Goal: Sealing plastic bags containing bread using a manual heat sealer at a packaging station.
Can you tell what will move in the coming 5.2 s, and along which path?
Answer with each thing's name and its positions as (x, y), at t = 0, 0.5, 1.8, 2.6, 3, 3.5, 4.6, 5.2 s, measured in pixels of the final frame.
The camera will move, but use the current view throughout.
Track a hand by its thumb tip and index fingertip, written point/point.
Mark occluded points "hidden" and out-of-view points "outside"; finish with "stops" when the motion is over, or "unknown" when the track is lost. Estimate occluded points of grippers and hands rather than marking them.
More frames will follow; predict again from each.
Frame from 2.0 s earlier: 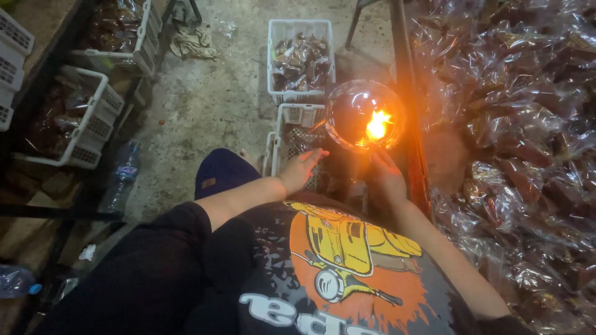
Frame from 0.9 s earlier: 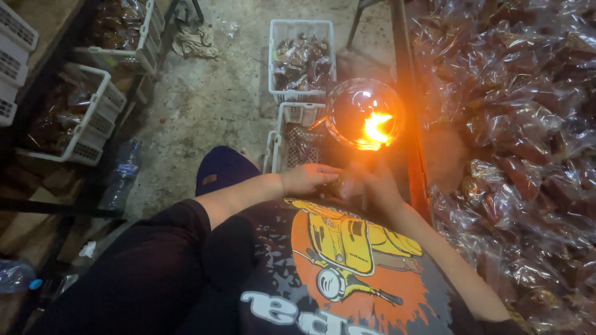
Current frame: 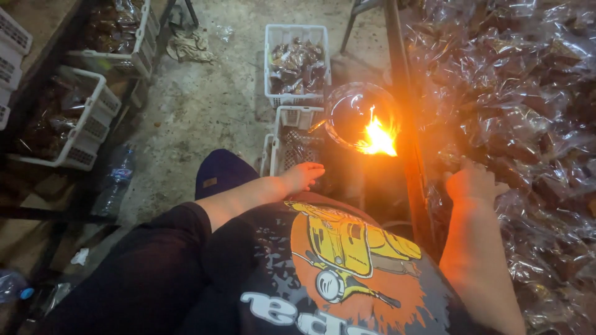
clear plastic bag of bread: (453, 162) (392, 170) (345, 172) (345, 182) (342, 184) (339, 170) (341, 164) (332, 176)
left hand: (322, 171)/(322, 168) (336, 165)/(339, 154) (326, 162)/(322, 160) (345, 198)/(340, 177) (343, 196)/(344, 177) (328, 154)/(333, 160) (330, 164)/(325, 151) (329, 173)/(324, 163)
right hand: (449, 173)/(465, 161) (372, 161)/(392, 146) (344, 171)/(350, 169) (364, 160)/(359, 166) (338, 176)/(342, 182) (352, 165)/(348, 165) (344, 162)/(340, 170) (385, 148)/(393, 144)

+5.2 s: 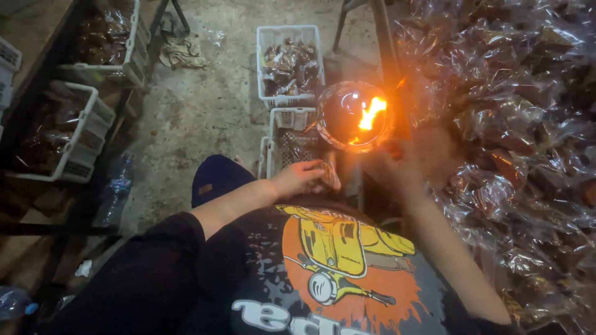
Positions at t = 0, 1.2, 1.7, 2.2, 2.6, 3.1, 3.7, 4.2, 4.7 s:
clear plastic bag of bread: hidden (330, 180) (323, 168) (325, 169) (332, 178) (325, 172) (334, 182) (323, 173) (344, 171)
left hand: (324, 172)/(319, 162) (332, 179)/(333, 163) (322, 159)/(316, 147) (322, 159)/(322, 159) (321, 167)/(318, 168) (317, 159)/(314, 157) (340, 201)/(337, 177) (316, 154)/(320, 150) (315, 156)/(321, 163)
right hand: (378, 144)/(386, 140) (325, 180)/(326, 167) (330, 170)/(334, 169) (323, 162)/(326, 157) (352, 158)/(356, 148) (338, 177)/(342, 180) (338, 170)/(335, 180) (332, 175)/(332, 171) (370, 148)/(372, 145)

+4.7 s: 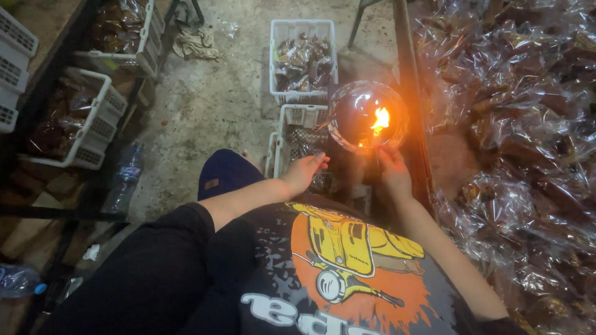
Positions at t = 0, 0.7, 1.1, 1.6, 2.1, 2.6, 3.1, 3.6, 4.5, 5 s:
clear plastic bag of bread: (352, 171) (345, 168) (336, 174) hidden hidden hidden hidden hidden hidden hidden
clear plastic bag of bread: hidden hidden hidden hidden (517, 117) (341, 176) (346, 178) (333, 184) (346, 184) (352, 174)
left hand: (323, 155)/(328, 161) (331, 169)/(336, 156) (329, 172)/(328, 155) (323, 174)/(324, 165) (327, 168)/(330, 160) (346, 194)/(341, 157) (336, 175)/(337, 161) (329, 167)/(328, 160) (342, 192)/(344, 166) (351, 190)/(345, 178)
right hand: (380, 150)/(382, 146) (346, 167)/(350, 173) (345, 165)/(346, 171) (472, 134)/(509, 120) (503, 126)/(511, 120) (342, 180)/(353, 168) (346, 167)/(353, 167) (344, 167)/(350, 167) (351, 174)/(348, 178) (381, 150)/(375, 148)

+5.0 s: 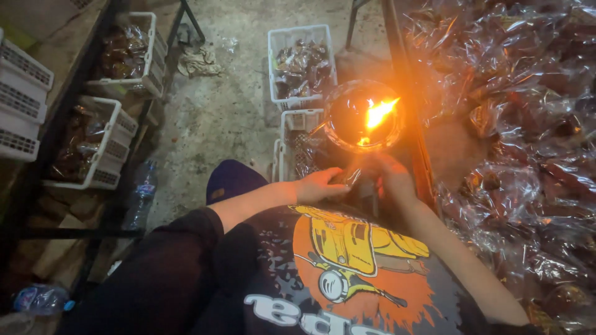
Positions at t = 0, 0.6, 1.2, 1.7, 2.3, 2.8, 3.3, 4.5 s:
clear plastic bag of bread: (351, 175) (358, 169) (344, 185) hidden hidden hidden hidden hidden
clear plastic bag of bread: hidden hidden hidden (480, 178) (431, 146) (344, 181) (340, 181) (341, 177)
left hand: (351, 190)/(346, 179) (355, 151)/(356, 162) (347, 176)/(339, 147) (333, 174)/(331, 163) (334, 172)/(337, 159) (344, 184)/(345, 164) (320, 158)/(341, 168) (339, 177)/(334, 162)
right hand: (375, 149)/(370, 147) (373, 152)/(373, 155) (319, 175)/(325, 183) (470, 191)/(485, 170) (453, 145)/(457, 135) (338, 176)/(345, 170) (340, 169)/(347, 173) (329, 183)/(333, 175)

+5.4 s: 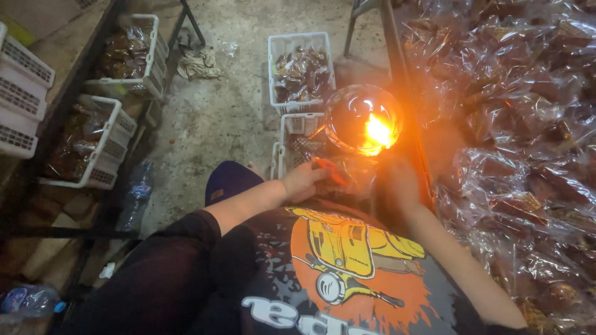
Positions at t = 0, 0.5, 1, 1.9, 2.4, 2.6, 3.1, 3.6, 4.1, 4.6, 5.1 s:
clear plastic bag of bread: (346, 175) (343, 169) (339, 178) (345, 185) (341, 186) (337, 186) (347, 169) (346, 183) (342, 179) hidden hidden
clear plastic bag of bread: hidden hidden hidden hidden hidden hidden hidden hidden hidden (456, 167) (344, 174)
left hand: (336, 170)/(339, 164) (331, 165)/(330, 153) (329, 166)/(329, 163) (349, 196)/(347, 172) (354, 195)/(352, 181) (345, 167)/(349, 171) (316, 151)/(320, 146) (344, 186)/(344, 197) (339, 182)/(348, 175) (332, 177)/(333, 173) (351, 192)/(348, 164)
right hand: (368, 168)/(364, 167) (379, 153)/(375, 165) (347, 163)/(346, 162) (344, 170)/(342, 180) (344, 180)/(342, 188) (342, 186)/(342, 176) (372, 154)/(373, 142) (352, 159)/(358, 158) (357, 161)/(363, 162) (443, 179)/(452, 163) (346, 185)/(351, 166)

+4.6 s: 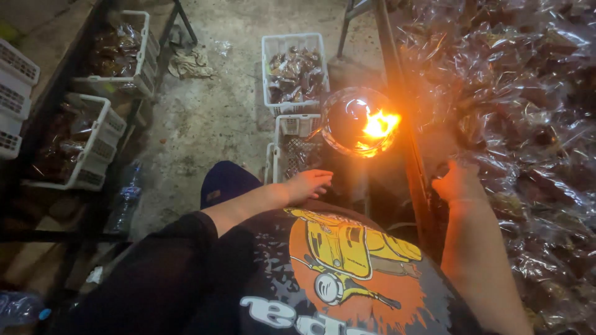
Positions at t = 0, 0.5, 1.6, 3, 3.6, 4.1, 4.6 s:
clear plastic bag of bread: (451, 167) (344, 175) (332, 177) (344, 184) (350, 167) (354, 187) (347, 179)
left hand: (329, 178)/(330, 174) (350, 192)/(346, 164) (329, 161)/(321, 155) (346, 178)/(354, 172) (318, 152)/(327, 156) (347, 186)/(347, 198) (337, 176)/(338, 160)
right hand: (438, 179)/(446, 163) (346, 186)/(351, 167) (348, 170)/(350, 164) (330, 184)/(336, 189) (381, 149)/(380, 139) (372, 160)/(370, 153) (350, 168)/(361, 162)

